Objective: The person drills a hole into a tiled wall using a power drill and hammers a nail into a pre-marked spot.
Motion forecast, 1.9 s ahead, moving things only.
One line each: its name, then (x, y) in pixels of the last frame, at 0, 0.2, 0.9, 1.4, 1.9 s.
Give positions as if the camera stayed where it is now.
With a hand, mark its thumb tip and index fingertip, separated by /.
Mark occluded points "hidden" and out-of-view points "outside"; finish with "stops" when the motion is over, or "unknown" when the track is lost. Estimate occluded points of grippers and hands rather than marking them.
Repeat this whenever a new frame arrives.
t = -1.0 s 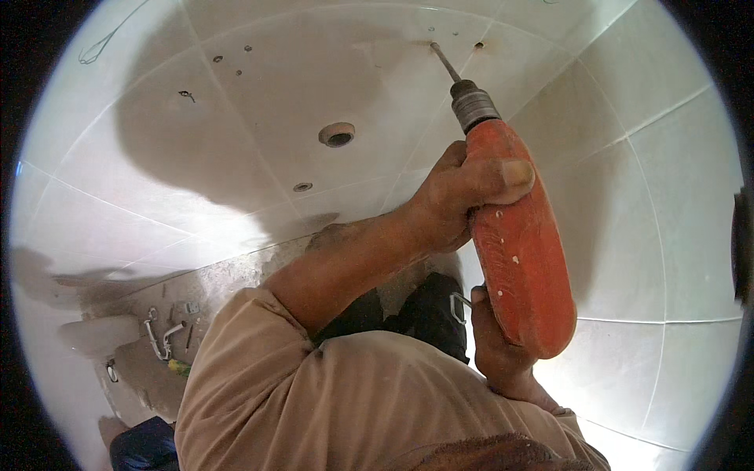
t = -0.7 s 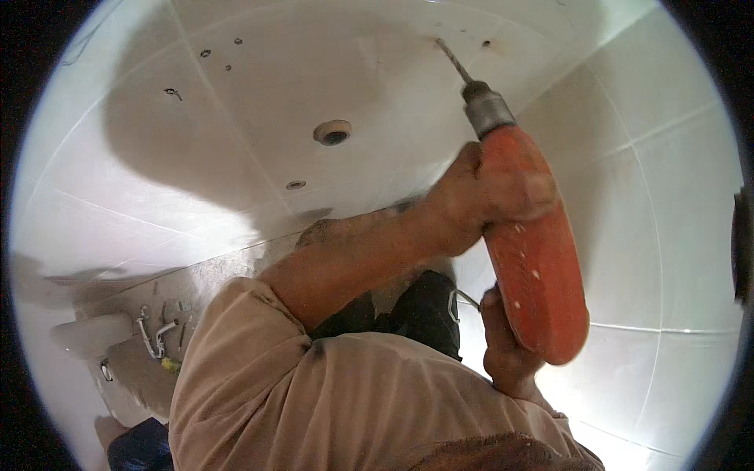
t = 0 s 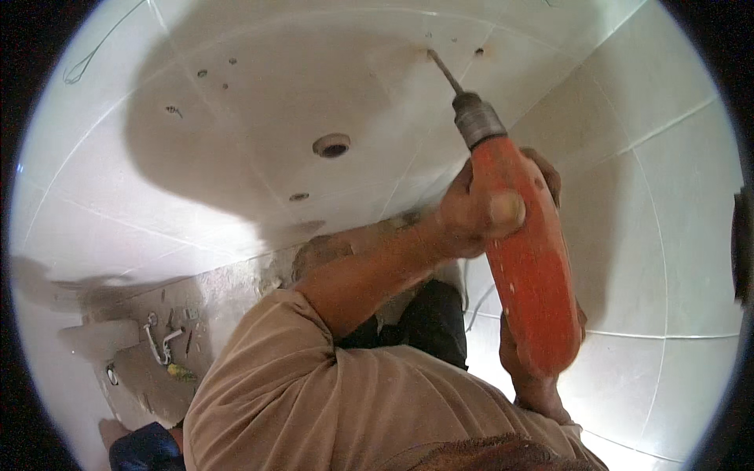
orange power drill: (518, 239) (538, 240) (517, 238) (525, 232) (516, 235)
left hand: (500, 207)/(536, 181) (523, 211)/(570, 186) (510, 193)/(532, 181) (516, 181)/(533, 169) (522, 186)/(534, 169)
right hand: (510, 300)/(526, 281) (548, 301)/(566, 289) (526, 288)/(545, 284) (523, 288)/(545, 276) (505, 294)/(532, 284)

